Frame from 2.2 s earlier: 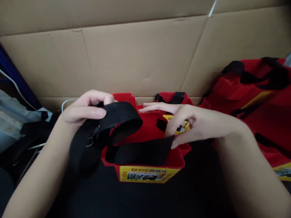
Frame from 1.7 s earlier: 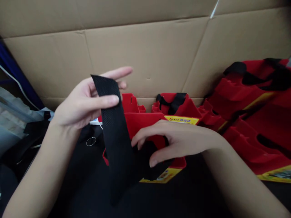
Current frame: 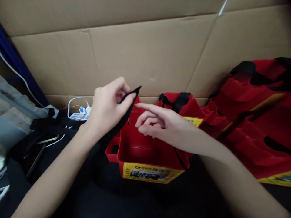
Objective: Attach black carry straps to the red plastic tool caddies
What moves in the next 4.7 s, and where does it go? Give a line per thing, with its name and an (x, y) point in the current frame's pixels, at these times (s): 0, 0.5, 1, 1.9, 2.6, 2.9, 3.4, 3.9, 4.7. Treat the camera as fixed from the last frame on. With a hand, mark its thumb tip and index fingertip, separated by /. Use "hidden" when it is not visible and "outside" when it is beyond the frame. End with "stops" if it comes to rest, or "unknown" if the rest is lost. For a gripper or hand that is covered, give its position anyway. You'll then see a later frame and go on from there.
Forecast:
red plastic tool caddy: (148, 148) (148, 148) (148, 148) (145, 151) (146, 158) (146, 162) (146, 163) (146, 163) (150, 163)
black carry strap: (114, 128) (138, 112) (127, 110) (133, 116) (128, 126) (126, 124) (135, 125) (133, 125) (137, 124)
left hand: (132, 94)/(128, 97) (136, 128)/(138, 113) (133, 111)/(128, 126) (128, 123)/(139, 123) (126, 126)/(128, 130) (123, 124)/(120, 130) (132, 127)/(131, 131) (129, 125)/(126, 130) (129, 123)/(127, 126)
right hand: (142, 126)/(134, 108) (158, 94)/(159, 101) (147, 115)/(145, 95) (155, 109)/(152, 99) (150, 126)/(144, 126) (153, 127)/(144, 125) (146, 123)/(137, 121) (157, 115)/(149, 108) (155, 112)/(153, 115)

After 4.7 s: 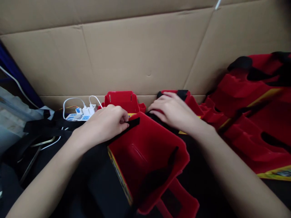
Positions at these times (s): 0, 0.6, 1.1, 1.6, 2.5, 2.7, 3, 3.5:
red plastic tool caddy: (148, 163) (150, 159) (147, 159) (144, 162) (129, 180) (151, 182) (153, 178) (153, 178)
black carry strap: (134, 124) (138, 154) (152, 155) (155, 142) (173, 111) (150, 116) (144, 119) (139, 107)
left hand: (126, 123)/(124, 126) (130, 122)/(131, 123) (138, 118)/(134, 122) (140, 124)/(153, 118) (124, 135)/(112, 134) (130, 132)/(123, 128) (143, 117)/(142, 111) (102, 123)/(102, 124)
right hand: (153, 111)/(150, 114) (161, 114)/(153, 116) (158, 116)/(152, 116) (156, 118)/(150, 120) (193, 90)/(179, 90) (153, 109)/(148, 114) (146, 116)/(143, 121) (174, 94)/(165, 96)

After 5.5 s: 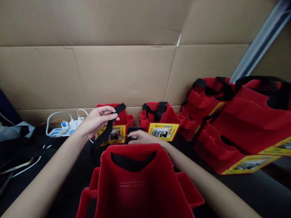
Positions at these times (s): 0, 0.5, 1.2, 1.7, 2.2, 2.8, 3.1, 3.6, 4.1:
black carry strap: (111, 121) (129, 120) (134, 132) (129, 131) (131, 131) (130, 134) (127, 130) (130, 127) (137, 123)
left hand: (118, 115)/(117, 111) (128, 124)/(126, 120) (131, 127)/(127, 120) (128, 120)/(124, 117) (129, 123)/(126, 121) (130, 128)/(127, 125) (128, 123)/(123, 120) (129, 126)/(125, 124) (127, 130)/(125, 128)
right hand: (128, 133)/(126, 133) (132, 117)/(129, 116) (132, 119)/(130, 120) (129, 119)/(125, 116) (132, 118)/(135, 120) (131, 125)/(130, 124) (134, 119)/(129, 118) (135, 117)/(139, 112) (162, 98)/(167, 96)

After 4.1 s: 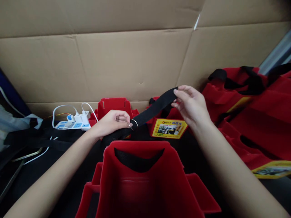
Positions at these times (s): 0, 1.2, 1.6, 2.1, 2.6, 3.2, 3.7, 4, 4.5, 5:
black carry strap: (143, 118) (135, 127) (136, 130) (136, 121) (135, 123) (127, 125) (132, 127) (137, 123) (134, 123) (136, 128)
left hand: (132, 125)/(130, 124) (137, 126)/(138, 121) (138, 126)/(139, 122) (134, 116)/(133, 114) (135, 116)/(134, 114) (122, 109)/(121, 104) (128, 113)/(130, 110) (135, 116)/(129, 113) (138, 127)/(132, 118) (134, 128)/(132, 124)
right hand: (173, 92)/(179, 89) (136, 130)/(132, 118) (140, 125)/(133, 120) (136, 115)/(140, 121) (136, 131)/(135, 121) (142, 139)/(145, 139) (132, 121)/(134, 120) (136, 115)/(138, 113) (134, 121)/(132, 109) (136, 123)/(135, 115)

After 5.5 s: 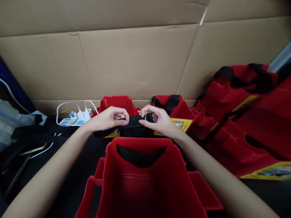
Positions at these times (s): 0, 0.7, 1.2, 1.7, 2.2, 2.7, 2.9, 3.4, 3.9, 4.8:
red plastic tool caddy: (146, 182) (146, 182) (146, 182) (150, 188) (159, 189) (148, 190) (148, 190) (143, 194) (162, 140) (180, 90)
black carry strap: (134, 125) (138, 124) (118, 101) (153, 96) (137, 151) (137, 156) (139, 158) (140, 158) (162, 111) (181, 70)
left hand: (128, 123)/(128, 122) (143, 127)/(146, 129) (123, 80)/(123, 79) (179, 63)/(181, 61) (126, 194)/(173, 197) (129, 136)/(127, 130) (133, 136)/(131, 128) (121, 168)/(137, 161) (97, 189)/(108, 170) (128, 191)/(137, 163)
right hand: (140, 120)/(143, 117) (143, 114)/(141, 105) (153, 137)/(137, 108) (154, 124)/(144, 111) (167, 133)/(158, 130) (149, 136)/(138, 129) (149, 136)/(140, 131) (152, 191)/(140, 183) unknown

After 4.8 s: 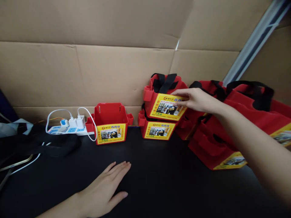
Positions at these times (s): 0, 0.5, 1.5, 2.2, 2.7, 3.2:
red plastic tool caddy: (110, 124) (110, 124) (110, 124) (110, 124) (120, 135) (136, 184)
black carry strap: (54, 146) (54, 146) (54, 146) (54, 146) (50, 145) (19, 113)
left hand: (123, 194)/(131, 165) (124, 193)/(132, 165) (117, 171)/(124, 154) (110, 161)/(122, 154) (68, 138)/(69, 133) (22, 104)/(18, 97)
right hand: (173, 104)/(169, 99) (172, 113)/(166, 113) (131, 170)/(125, 155) (130, 160)/(124, 152) (135, 139)/(130, 138) (168, 206)/(148, 182)

